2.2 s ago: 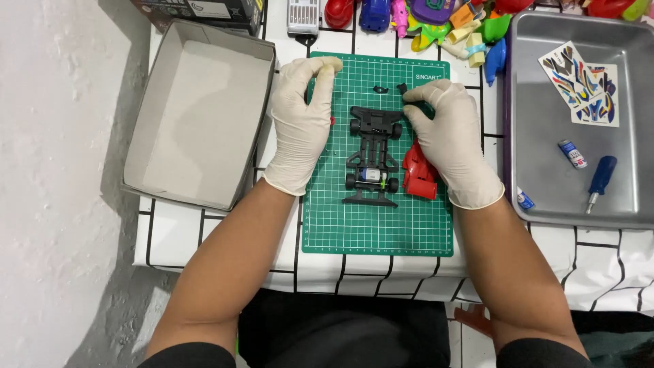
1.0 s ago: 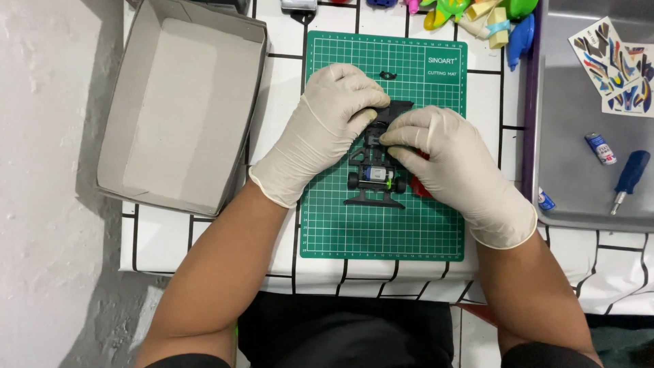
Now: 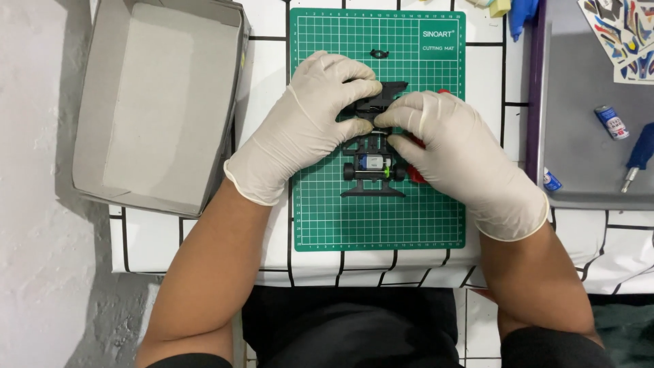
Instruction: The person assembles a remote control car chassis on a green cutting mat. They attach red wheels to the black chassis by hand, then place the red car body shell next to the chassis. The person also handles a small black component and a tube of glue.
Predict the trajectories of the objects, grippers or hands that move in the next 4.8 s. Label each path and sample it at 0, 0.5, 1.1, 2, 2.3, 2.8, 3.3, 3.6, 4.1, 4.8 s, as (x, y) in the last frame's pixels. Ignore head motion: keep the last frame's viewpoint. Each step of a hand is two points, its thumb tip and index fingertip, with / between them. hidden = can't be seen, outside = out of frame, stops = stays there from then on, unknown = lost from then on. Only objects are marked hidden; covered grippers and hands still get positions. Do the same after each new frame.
left hand: (374, 127)/(377, 96) (372, 125)/(376, 95) (373, 125)/(376, 97) (373, 123)/(377, 94) (362, 101)/(378, 92) (361, 109)/(376, 98) stops
right hand: (394, 135)/(377, 122) (394, 126)/(392, 123) (392, 135)/(392, 127) (406, 122)/(389, 114) (377, 134)/(381, 120) (377, 131)/(378, 124) (377, 132)/(378, 125) (378, 132)/(376, 126) (377, 132)/(375, 125) (381, 135)/(379, 126)

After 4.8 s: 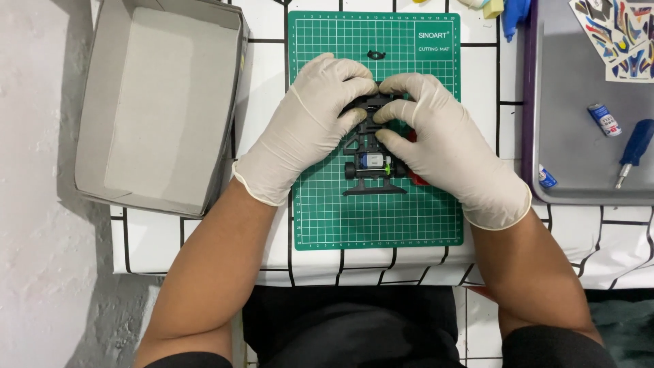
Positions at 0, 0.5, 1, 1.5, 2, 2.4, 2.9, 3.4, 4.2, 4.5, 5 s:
small red roller wheel: hidden hidden hidden hidden hidden hidden (314, 96) (314, 96) (321, 95) (340, 88) (394, 101)
left hand: (360, 108)/(372, 99) (376, 123)/(370, 99) (358, 104)/(372, 98) (356, 107)/(371, 97) (356, 106)/(371, 98) (358, 103)/(374, 96) (289, 24)/(305, 18) (268, 30)/(285, 16) (280, 36)/(296, 22) (314, 38)/(326, 32) (388, 89)/(385, 98)
right hand: (380, 133)/(377, 125) (397, 119)/(386, 113) (375, 133)/(378, 123) (376, 129)/(377, 122) (376, 130)/(378, 122) (377, 129)/(376, 122) (385, 115)/(383, 115) (336, 109)/(334, 98) (322, 103)/(327, 90) (344, 89)/(345, 89) (396, 108)/(396, 91)

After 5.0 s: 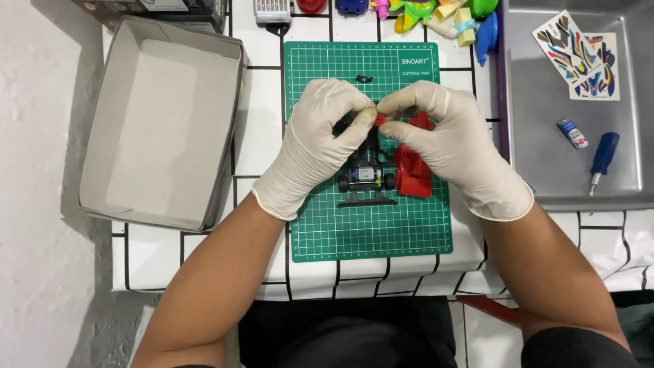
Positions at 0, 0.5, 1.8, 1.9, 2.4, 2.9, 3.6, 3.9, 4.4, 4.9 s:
small red roller wheel: (379, 120) (401, 97) (388, 103) stops
small red roller wheel: hidden hidden hidden hidden hidden hidden (300, 115) (296, 114) (296, 110) (324, 95)
left hand: (373, 109)/(371, 117) (373, 119)/(376, 78) (374, 135)/(373, 90) (374, 137)/(374, 90) (375, 136)/(373, 90) (341, 87)/(345, 68) (293, 100)/(298, 95) (286, 101)/(295, 109) (268, 108)/(286, 113) (320, 94)/(322, 96)
right hand: (382, 126)/(381, 111) (404, 102)/(402, 90) (399, 113)/(391, 88) (404, 113)/(398, 111) (411, 114)/(404, 109) (412, 102)/(405, 102) (388, 108)/(385, 107) stops

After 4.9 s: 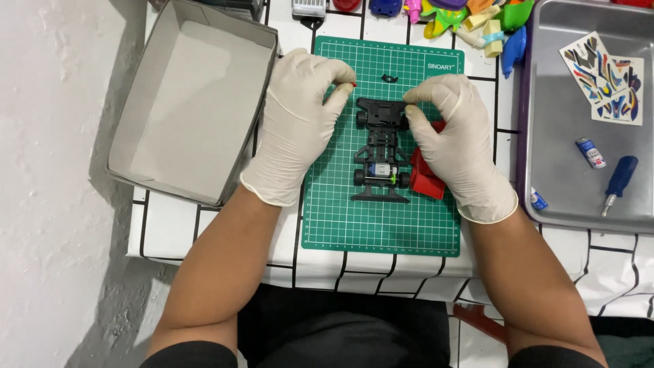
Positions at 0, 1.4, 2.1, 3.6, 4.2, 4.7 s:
black toy car chassis: (381, 149) (377, 150) (378, 151) (378, 148) (367, 182) (367, 182)
left hand: (349, 84)/(351, 86) (359, 109)/(359, 71) (365, 130)/(350, 53) (369, 111)/(352, 50) (330, 56)/(332, 29) (332, 56)/(335, 33)
right hand: (411, 105)/(410, 102) (366, 97)/(359, 89) (359, 102)/(348, 90) (385, 90)/(374, 85) (336, 147)/(338, 143) (335, 137)/(348, 139)

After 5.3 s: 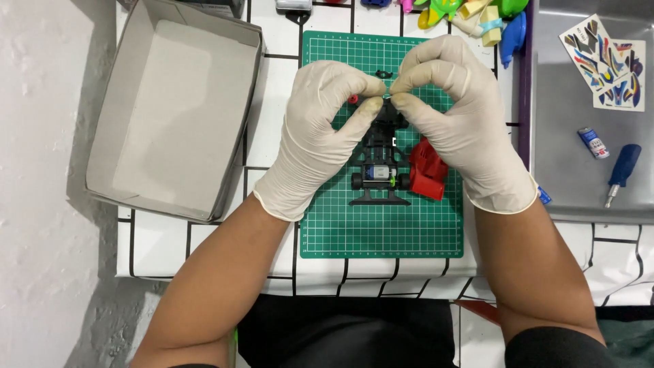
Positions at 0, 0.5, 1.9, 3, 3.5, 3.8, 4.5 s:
tiny silver screw: (387, 96) (385, 96) (421, 91) (408, 97) (406, 98) (406, 97) hidden
left hand: (379, 95)/(379, 94) (373, 93)/(375, 103) (392, 135)/(395, 84) (386, 125)/(390, 90) stops
right hand: (390, 89)/(396, 92) (384, 99)/(393, 90) (433, 94)/(427, 96) (420, 97)/(414, 97) (420, 96)/(417, 100) (417, 98)/(412, 97) (414, 96)/(413, 99)

